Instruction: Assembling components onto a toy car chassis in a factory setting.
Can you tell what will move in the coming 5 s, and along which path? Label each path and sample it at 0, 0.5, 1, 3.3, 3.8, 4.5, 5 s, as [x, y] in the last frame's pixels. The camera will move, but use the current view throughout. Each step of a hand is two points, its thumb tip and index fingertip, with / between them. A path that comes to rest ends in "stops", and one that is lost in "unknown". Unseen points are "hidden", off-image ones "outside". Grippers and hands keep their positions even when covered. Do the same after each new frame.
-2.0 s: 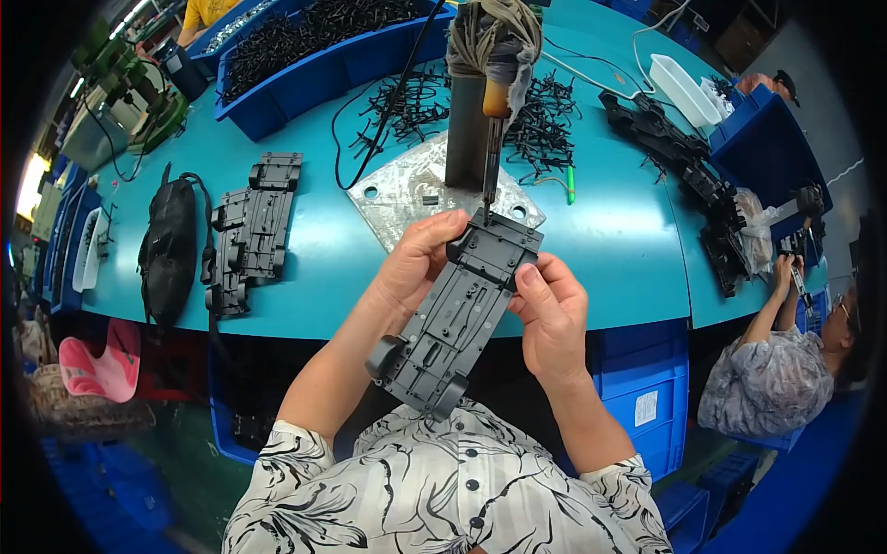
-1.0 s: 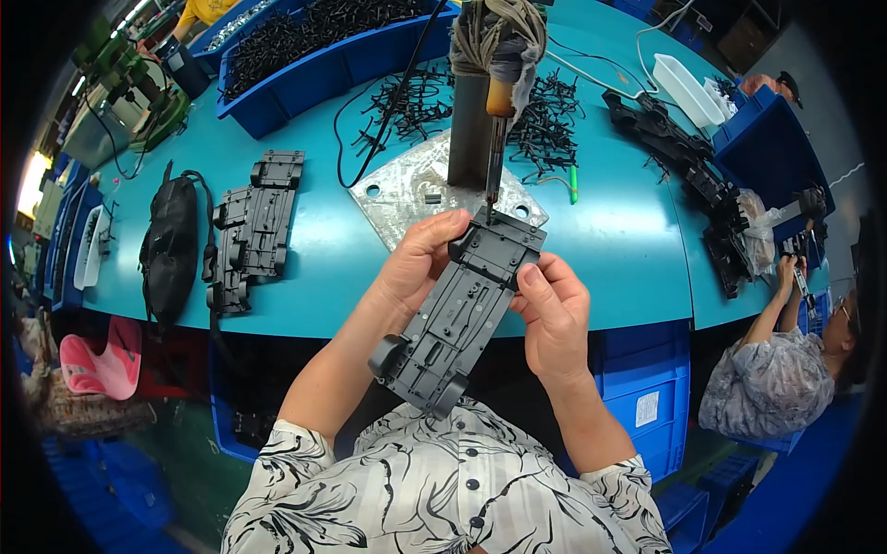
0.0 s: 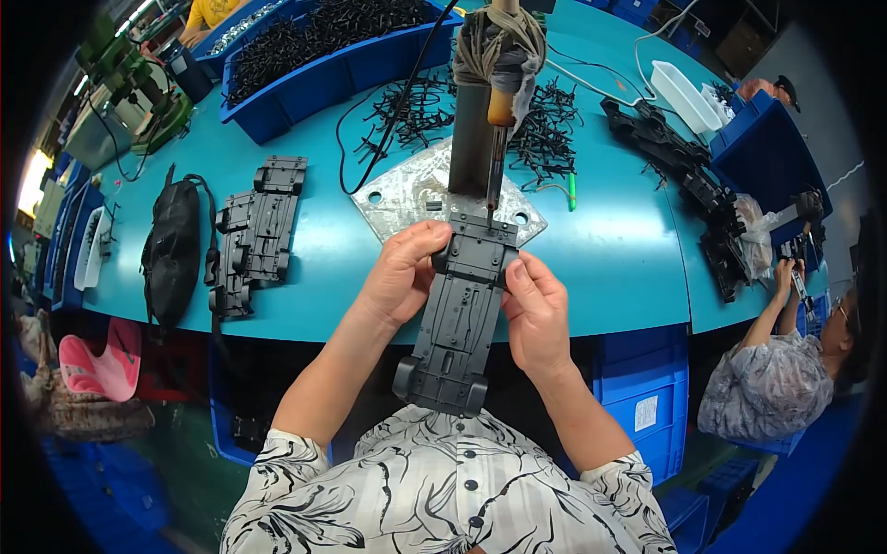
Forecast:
left hand: [445, 227]/[454, 233] [431, 223]/[435, 234] [431, 222]/[436, 233] [424, 220]/[446, 222] [425, 213]/[457, 219] [429, 219]/[453, 221] [430, 225]/[444, 232]

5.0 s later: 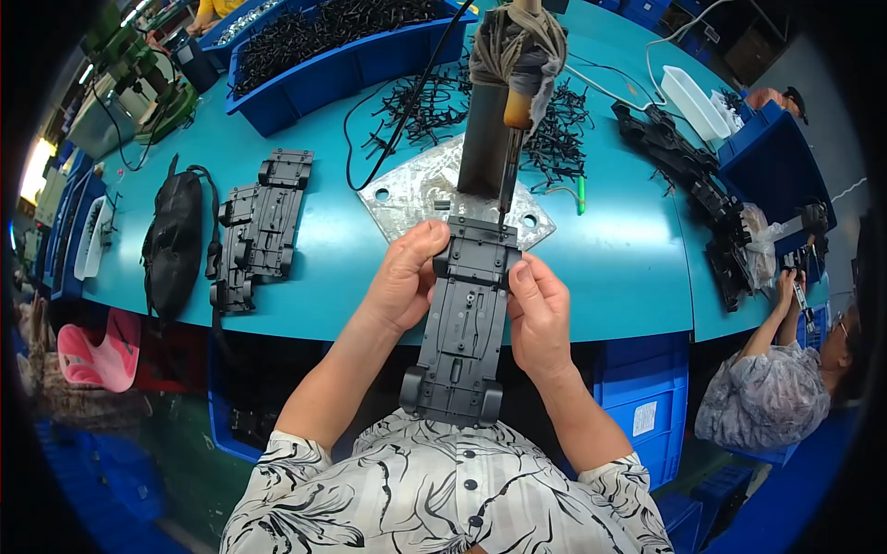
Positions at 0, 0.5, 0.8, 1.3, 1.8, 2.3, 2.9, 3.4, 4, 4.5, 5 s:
black toy car chassis: [467, 320] [473, 358] [482, 372] [489, 378] [354, 309] [268, 226] [263, 237] stops
black toy car chassis: [665, 141] [665, 141] [665, 141] [665, 141] [665, 141] [665, 141] [665, 141] [678, 150] [585, 289] [538, 318] [542, 317]
small black plastic clip part: [663, 180] [663, 180] [663, 180] hidden hidden hidden hidden hidden hidden hidden [629, 261]
left hand: [440, 224]/[454, 231] [466, 291]/[469, 292] [479, 309]/[476, 316] [487, 324]/[487, 326] [350, 285]/[356, 266] [266, 201]/[251, 201] [311, 278]/[311, 266] [396, 346]/[403, 339] [545, 343]/[546, 306] [518, 352]/[524, 338] [523, 339]/[536, 337]
right hand: [520, 264]/[501, 265] [512, 314]/[505, 309] [514, 320]/[514, 334] [527, 328]/[527, 340] [495, 316]/[477, 310] [547, 291]/[532, 287] [629, 156]/[638, 153] [670, 142]/[662, 132] [648, 244]/[639, 239] [649, 186]/[661, 170] [635, 265]/[634, 254]

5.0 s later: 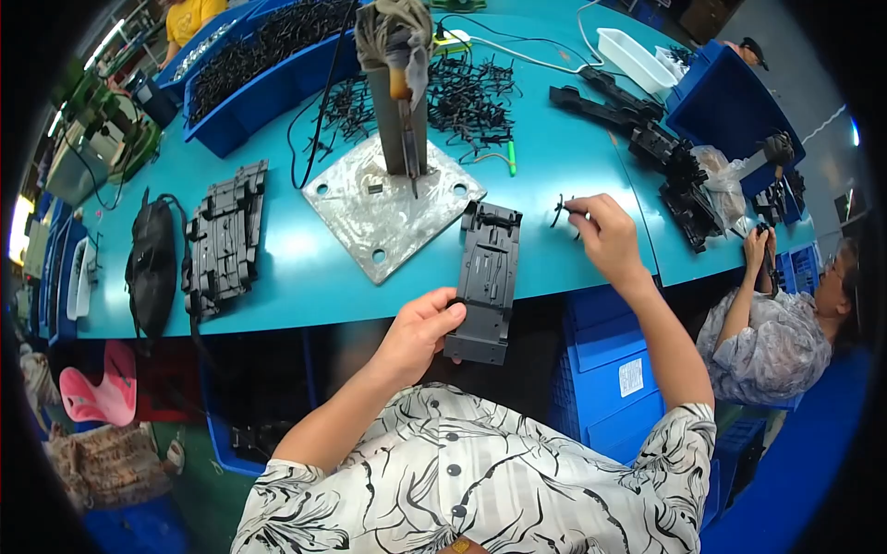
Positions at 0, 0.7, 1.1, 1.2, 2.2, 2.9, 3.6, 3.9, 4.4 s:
black toy car chassis: [484, 283] [491, 287] [504, 284] [505, 284] [508, 293] [505, 293] [562, 301] [551, 295] [496, 299]
left hand: [464, 305]/[480, 303] [470, 320]/[487, 315] [483, 327]/[490, 327] [483, 328]/[490, 328] [492, 334]/[488, 325] [486, 320]/[486, 317] [501, 341]/[520, 305] [477, 326]/[478, 268] [437, 311]/[447, 311]
right hand: [577, 218]/[572, 206] [503, 342]/[493, 332] [500, 354]/[500, 346] [509, 348]/[518, 337] [509, 347]/[512, 353] [500, 341]/[503, 343] [515, 333]/[517, 308] [533, 327]/[522, 317] [501, 324]/[487, 311]

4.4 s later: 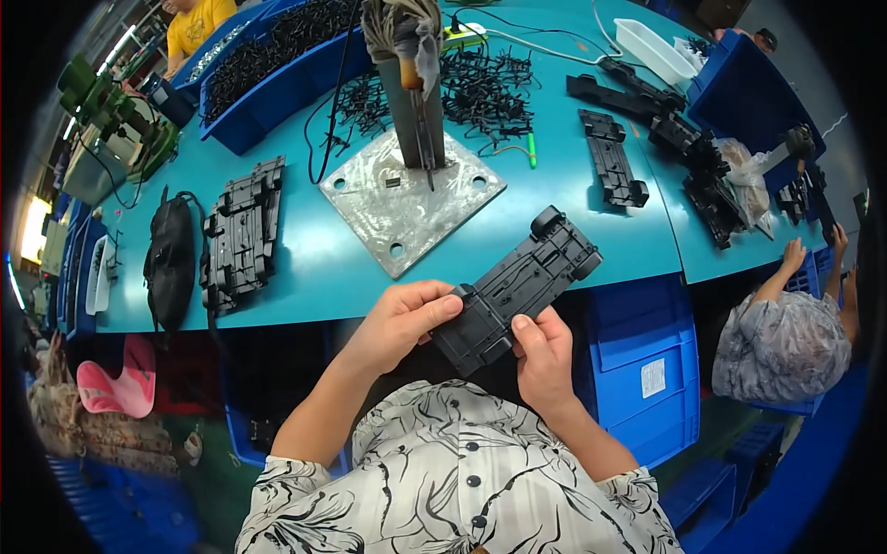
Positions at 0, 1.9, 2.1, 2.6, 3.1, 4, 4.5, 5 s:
black toy car chassis: [516, 291] [471, 198] [471, 198] [472, 198] [473, 197] [474, 198] [473, 199] [484, 226]
left hand: [456, 303]/[466, 303] [394, 182]/[430, 191] [393, 183]/[429, 191] [394, 182]/[428, 192] [394, 183]/[427, 192] [395, 181]/[429, 190] [393, 181]/[428, 191] [358, 230]/[382, 229]
right hand: [521, 317]/[507, 304] [473, 215]/[448, 216] [472, 216]/[448, 215] [470, 215]/[448, 215] [471, 216]/[449, 215] [471, 215]/[450, 211] [470, 218]/[448, 219] [487, 239]/[471, 240]

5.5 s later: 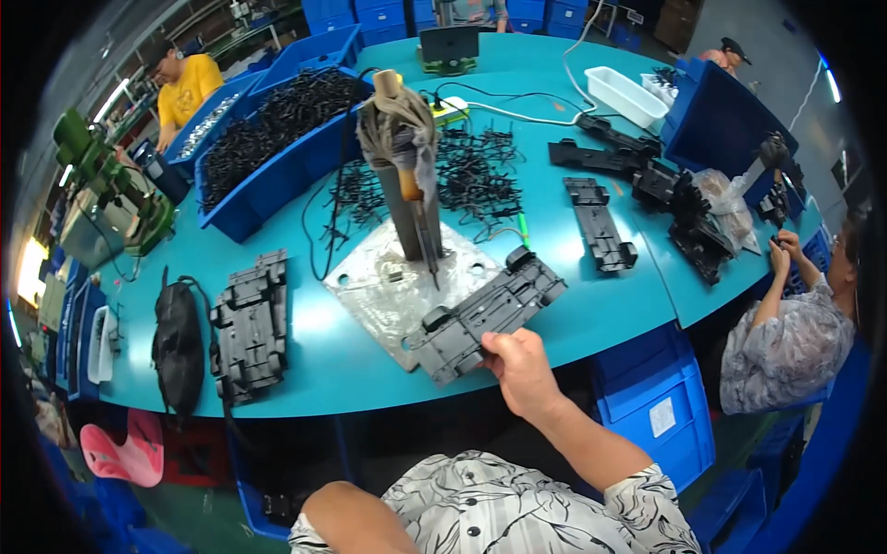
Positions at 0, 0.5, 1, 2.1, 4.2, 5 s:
black toy car chassis: [486, 316] [491, 316] [482, 315] [465, 294] [463, 282] [462, 283]
right hand: [491, 334]/[474, 336] [492, 336]/[474, 333] [486, 336]/[467, 337] [469, 311]/[455, 316] unknown

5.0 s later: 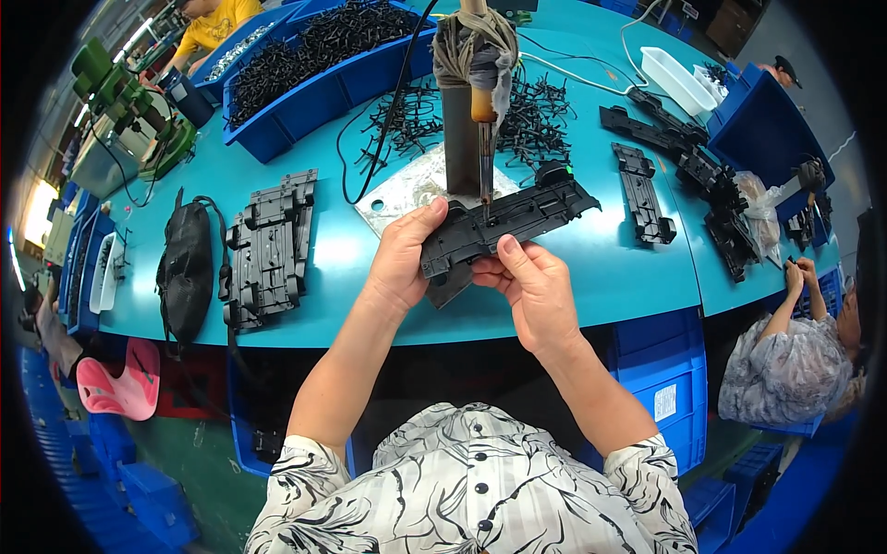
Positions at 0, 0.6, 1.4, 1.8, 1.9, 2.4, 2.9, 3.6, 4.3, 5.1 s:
black toy car chassis: [506, 224] [506, 223] [507, 223] [507, 222] [508, 221] [507, 220] [561, 276] [379, 348] [410, 378] [540, 282]
left hand: [438, 198]/[458, 209] [436, 196]/[459, 207] [437, 198]/[459, 208] [439, 198]/[461, 205] [437, 197]/[460, 204] [437, 197]/[458, 203] [487, 295]/[491, 264] [449, 316]/[461, 278] [474, 340]/[465, 289] [489, 277]/[486, 243]

